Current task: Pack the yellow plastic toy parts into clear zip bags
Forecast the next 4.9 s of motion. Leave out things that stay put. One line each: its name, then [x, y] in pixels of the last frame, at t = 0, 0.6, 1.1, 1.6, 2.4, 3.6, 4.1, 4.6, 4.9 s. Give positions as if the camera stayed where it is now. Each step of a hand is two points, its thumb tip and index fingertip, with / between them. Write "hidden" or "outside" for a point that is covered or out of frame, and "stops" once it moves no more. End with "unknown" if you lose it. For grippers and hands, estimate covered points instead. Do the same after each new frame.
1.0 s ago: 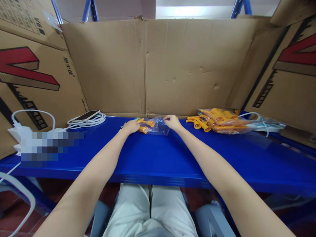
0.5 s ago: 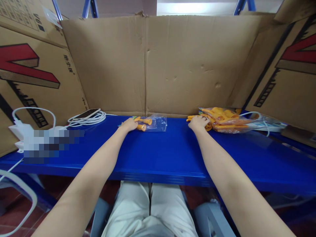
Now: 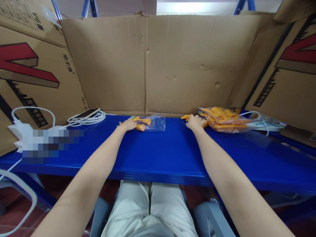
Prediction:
yellow plastic toy horn part: [189, 118] [186, 112] [170, 113] [162, 123] [159, 121] [153, 124] stops
right hand: [188, 122]/[191, 118] [187, 116]/[183, 114] [173, 111]/[168, 108] [169, 119]/[166, 120] [164, 124]/[163, 124] [157, 125]/[158, 124] [158, 123]/[158, 122] [154, 126]/[158, 127] [155, 127]/[156, 122]

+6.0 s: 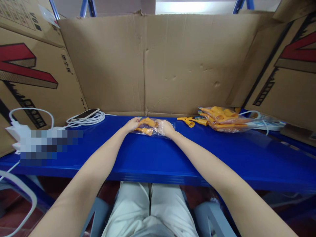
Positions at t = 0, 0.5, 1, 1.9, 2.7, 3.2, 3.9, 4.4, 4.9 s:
clear zip bag with colorful edge: [148, 126] [149, 127] [149, 127] [150, 128] [149, 127] [142, 122] [142, 124] [146, 125] [146, 125]
yellow plastic toy horn part: [186, 120] [186, 120] [186, 120] [186, 120] [186, 120] [182, 119] [168, 121] [158, 122] [151, 126]
left hand: [141, 123]/[144, 123] [137, 124]/[139, 126] [139, 122]/[139, 125] [144, 123]/[146, 121] [144, 122]/[145, 120] [135, 121]/[136, 119] [137, 120]/[137, 119] [140, 120]/[142, 119] [140, 115]/[145, 120]
right hand: [154, 128]/[153, 123] [148, 129]/[149, 132] [147, 131]/[145, 131] [150, 129]/[148, 128] [155, 124]/[152, 124] [182, 118]/[183, 119] [172, 123]/[168, 121] [161, 126]/[159, 124] [155, 124]/[153, 123]

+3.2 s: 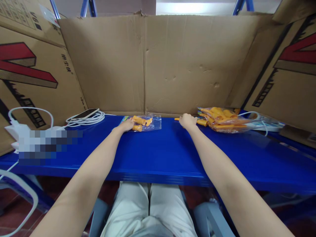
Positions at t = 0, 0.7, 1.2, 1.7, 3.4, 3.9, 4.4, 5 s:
yellow plastic toy horn part: [182, 120] [168, 121] [157, 122] [150, 126] hidden hidden hidden hidden
yellow plastic toy horn part: [201, 122] [201, 122] [201, 122] [201, 122] [180, 123] [175, 121] [158, 122] [154, 121]
left hand: [134, 121]/[136, 119] [137, 121]/[137, 119] [140, 120]/[142, 120] [140, 115]/[145, 121] [138, 116]/[140, 120] unknown
right hand: [181, 119]/[182, 119] [172, 124]/[168, 122] [160, 126]/[159, 125] [155, 125]/[153, 123] [184, 116]/[184, 119] [181, 122]/[177, 121] [167, 121]/[163, 121] [162, 124]/[157, 122]

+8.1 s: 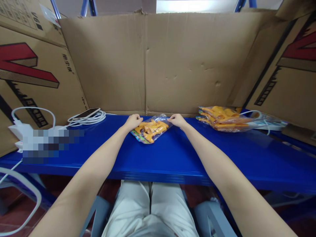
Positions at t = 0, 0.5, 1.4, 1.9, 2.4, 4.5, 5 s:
clear zip bag with colorful edge: [151, 129] [156, 134] [152, 138] [152, 139] [149, 140] hidden [224, 108]
left hand: [142, 118]/[140, 122] [145, 120]/[144, 123] [142, 124]/[141, 121] [139, 127]/[141, 125] [138, 124]/[140, 127] [138, 117]/[142, 117] [140, 121]/[144, 121]
right hand: [166, 120]/[169, 121] [165, 122]/[166, 121] [165, 125]/[161, 122] [166, 126]/[165, 125] [159, 125]/[167, 126] unknown

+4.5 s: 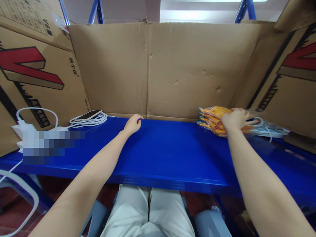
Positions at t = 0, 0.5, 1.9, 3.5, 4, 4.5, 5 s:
left hand: [139, 121]/[144, 120] [141, 124]/[145, 124] [131, 124]/[130, 118] [142, 131]/[142, 127] stops

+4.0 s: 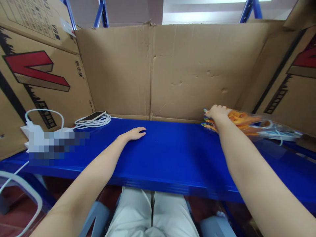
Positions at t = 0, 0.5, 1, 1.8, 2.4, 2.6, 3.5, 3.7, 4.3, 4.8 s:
clear zip bag with colorful edge: [231, 115] [232, 116] [233, 113] [172, 119] [162, 128] [167, 128] [171, 123] [170, 120] [170, 112] [168, 103]
left hand: [145, 133]/[146, 129] [145, 133]/[147, 129] [145, 133]/[146, 129] [145, 133]/[146, 129] [150, 132]/[151, 125] [152, 131]/[154, 129] [160, 123]/[161, 124] [161, 117]/[162, 117] [159, 108]/[160, 108] [155, 97]/[156, 96]
right hand: [205, 113]/[215, 108] [216, 109]/[221, 107] [219, 104]/[220, 104] [164, 117]/[160, 113] [165, 130]/[159, 123] [172, 131]/[171, 125] [177, 119]/[174, 122] [179, 113]/[177, 116] [177, 94]/[174, 100] [178, 83]/[174, 89]

